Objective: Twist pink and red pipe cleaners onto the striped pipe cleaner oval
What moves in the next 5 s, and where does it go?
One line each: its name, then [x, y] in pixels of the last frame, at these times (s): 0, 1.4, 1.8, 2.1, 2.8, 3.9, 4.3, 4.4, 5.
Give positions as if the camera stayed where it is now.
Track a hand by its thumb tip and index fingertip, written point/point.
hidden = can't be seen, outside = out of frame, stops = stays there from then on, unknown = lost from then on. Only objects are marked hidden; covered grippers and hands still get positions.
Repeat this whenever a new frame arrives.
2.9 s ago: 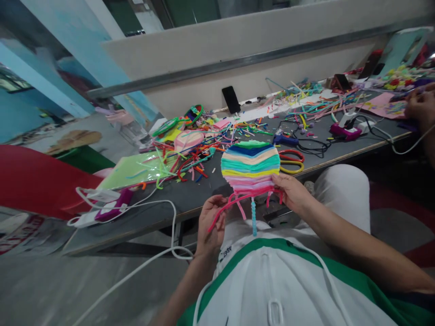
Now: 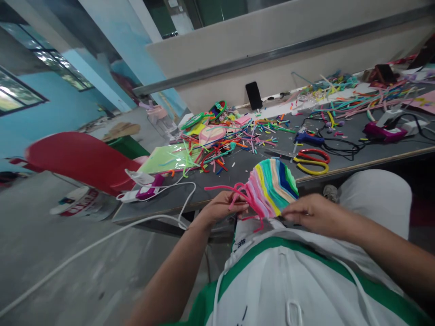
striped pipe cleaner oval: [271, 188] [287, 217] [287, 218] [286, 218] [283, 219] stops
left hand: [249, 208]/[250, 208] [256, 214]/[255, 218] [260, 210]/[259, 207] [259, 200]/[260, 200] [257, 195]/[257, 195] [253, 197]/[255, 200] [254, 198]/[255, 202] stops
right hand: [286, 217]/[281, 215] [267, 197]/[263, 196] [267, 197]/[262, 198] [266, 198]/[260, 198] [261, 200]/[259, 200] [261, 203]/[261, 204] stops

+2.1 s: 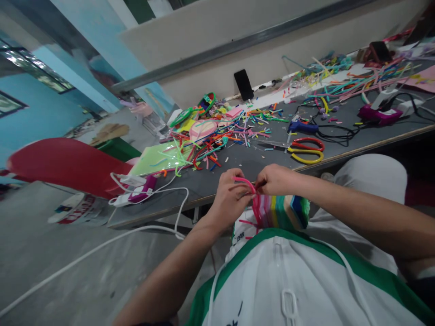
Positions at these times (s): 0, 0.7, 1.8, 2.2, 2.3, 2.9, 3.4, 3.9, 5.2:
left hand: [253, 193]/[253, 194] [250, 189]/[251, 189] [245, 192]/[248, 194] [247, 192]/[248, 196] [247, 194]/[249, 197] [245, 195]/[246, 198] [246, 195]/[245, 198] [242, 198]/[242, 202] [247, 199]/[244, 204]

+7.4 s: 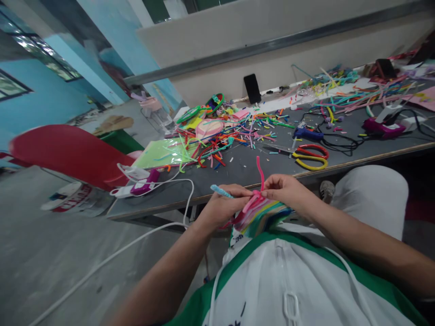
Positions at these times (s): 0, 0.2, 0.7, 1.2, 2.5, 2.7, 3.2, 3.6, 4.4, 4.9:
striped pipe cleaner oval: [262, 215] [256, 214] [251, 217] [255, 213] [260, 213] [260, 213] [269, 205] [272, 204] [287, 177] [267, 178]
left hand: [254, 199]/[257, 197] [254, 197]/[256, 195] [253, 196]/[254, 196] [246, 194]/[246, 184] [241, 189]/[241, 184] [243, 195]/[247, 192] [228, 185]/[226, 175] [247, 186]/[245, 179] [263, 194]/[263, 188] [253, 192]/[253, 195]
right hand: [261, 194]/[264, 193] [262, 191]/[262, 190] [260, 196]/[255, 195] [255, 190]/[254, 191] [259, 183]/[259, 181] [257, 184]/[257, 183] [260, 176]/[259, 176] [260, 174]/[258, 175] [260, 184]/[258, 185] [242, 169]/[228, 160]

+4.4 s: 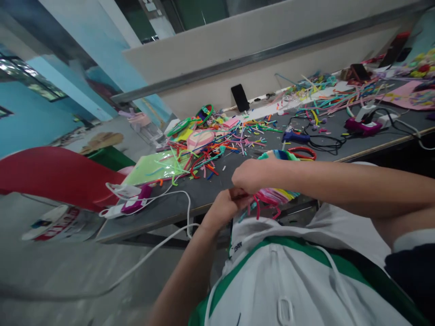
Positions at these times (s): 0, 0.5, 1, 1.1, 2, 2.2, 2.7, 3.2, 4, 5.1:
striped pipe cleaner oval: [277, 181] [259, 184] [256, 177] [258, 178] stops
left hand: [255, 200]/[255, 194] [247, 199]/[247, 202] [254, 201]/[257, 206] [255, 201]/[257, 205] [253, 194]/[256, 200] [250, 195]/[254, 200] [252, 196]/[254, 202] [250, 197]/[246, 209] stops
right hand: [252, 190]/[249, 192] [233, 178]/[218, 170] [279, 212]/[275, 208] [268, 210]/[265, 206] [266, 199]/[266, 200] [282, 180]/[277, 177] [273, 201]/[274, 203] [274, 202]/[276, 209] [274, 201]/[275, 210] [271, 202]/[272, 210]

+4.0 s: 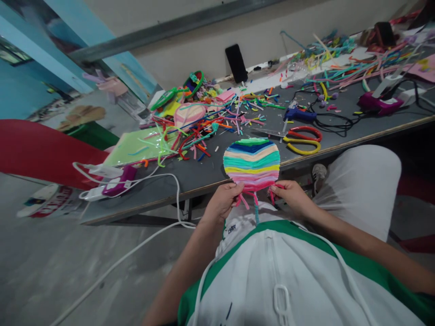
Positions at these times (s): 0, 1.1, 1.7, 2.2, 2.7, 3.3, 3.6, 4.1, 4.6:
left hand: [247, 183]/[239, 195] [246, 183]/[238, 194] [236, 179]/[240, 188] [244, 196]/[243, 194] [246, 196]/[244, 196] [240, 195]/[239, 193] [235, 185]/[238, 185] [241, 189]/[241, 191] [234, 185]/[234, 190]
right hand: [271, 187]/[272, 196] [268, 187]/[268, 195] [272, 176]/[270, 180] [273, 178]/[271, 180] [272, 179]/[270, 180] [272, 178]/[271, 183] [272, 179]/[272, 184] [273, 179]/[270, 182] [246, 177]/[233, 176]

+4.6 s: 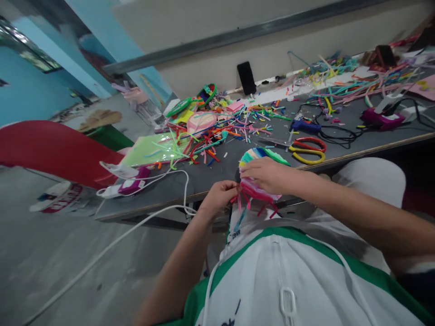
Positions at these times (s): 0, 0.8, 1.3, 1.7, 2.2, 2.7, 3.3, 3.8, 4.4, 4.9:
striped pipe cleaner oval: [263, 177] [263, 199] [276, 207] stops
left hand: [243, 189]/[242, 194] [232, 168]/[235, 164] [252, 200]/[252, 176] [257, 197]/[253, 187] [257, 185]/[255, 181] [240, 184]/[248, 182] [248, 190]/[246, 189] [256, 190]/[251, 188] [243, 185]/[248, 181] [250, 178]/[251, 178]
right hand: [254, 182]/[243, 181] [262, 167]/[266, 167] [279, 179]/[283, 181] [281, 179]/[286, 182] [279, 181]/[287, 183] [282, 180]/[277, 170] [282, 180]/[277, 172] [280, 182]/[276, 176] stops

